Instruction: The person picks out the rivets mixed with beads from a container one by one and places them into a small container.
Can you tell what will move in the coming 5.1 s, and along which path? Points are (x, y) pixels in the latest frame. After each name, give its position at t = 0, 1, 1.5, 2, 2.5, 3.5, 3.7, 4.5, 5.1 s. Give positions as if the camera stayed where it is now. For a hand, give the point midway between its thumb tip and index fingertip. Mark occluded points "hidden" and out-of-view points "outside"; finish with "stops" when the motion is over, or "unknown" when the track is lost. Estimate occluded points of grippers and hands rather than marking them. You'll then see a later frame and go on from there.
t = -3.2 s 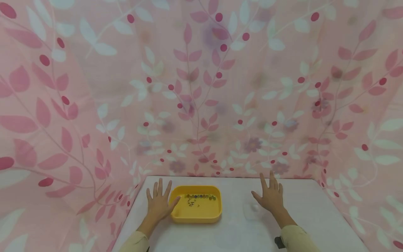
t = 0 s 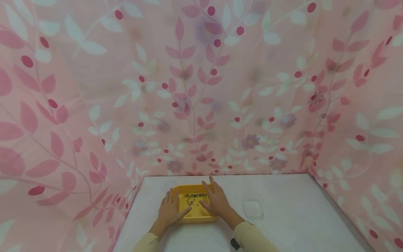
right hand: (200, 193) (196, 195) (193, 198) (195, 198) (195, 200) (195, 204) (195, 204) (194, 206) (195, 208)

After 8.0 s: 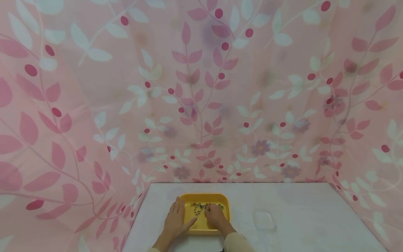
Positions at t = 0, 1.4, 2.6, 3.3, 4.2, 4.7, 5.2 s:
small metal rivet: hidden (202, 212) (203, 208) (206, 207) (209, 204) (217, 202) (226, 199)
right hand: (205, 215) (201, 216) (201, 210) (205, 209) (209, 207) (216, 204) (225, 201)

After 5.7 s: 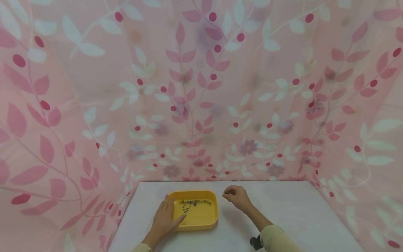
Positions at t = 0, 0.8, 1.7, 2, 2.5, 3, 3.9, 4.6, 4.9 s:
small metal rivet: (223, 195) (240, 194) (250, 202) (252, 205) (252, 206) (252, 207) (251, 207) hidden hidden
right hand: (222, 196) (240, 195) (251, 203) (252, 206) (252, 208) (251, 208) (251, 208) (252, 205) (249, 199)

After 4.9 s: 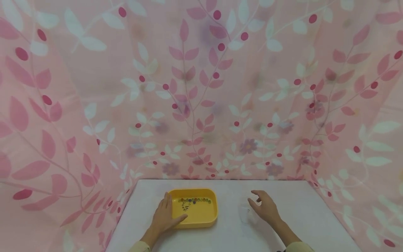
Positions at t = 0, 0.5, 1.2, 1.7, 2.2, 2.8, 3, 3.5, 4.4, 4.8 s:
right hand: (249, 197) (239, 193) (228, 192) (224, 193) (224, 192) (224, 194) (220, 193) (215, 193) (199, 195) (193, 198)

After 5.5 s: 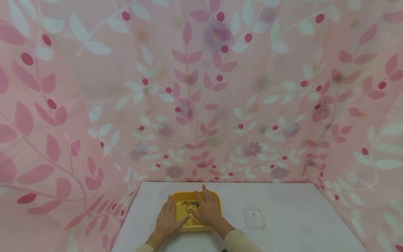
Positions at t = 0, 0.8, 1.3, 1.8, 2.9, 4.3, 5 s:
right hand: (192, 202) (192, 202) (191, 206) (191, 209) (189, 215) stops

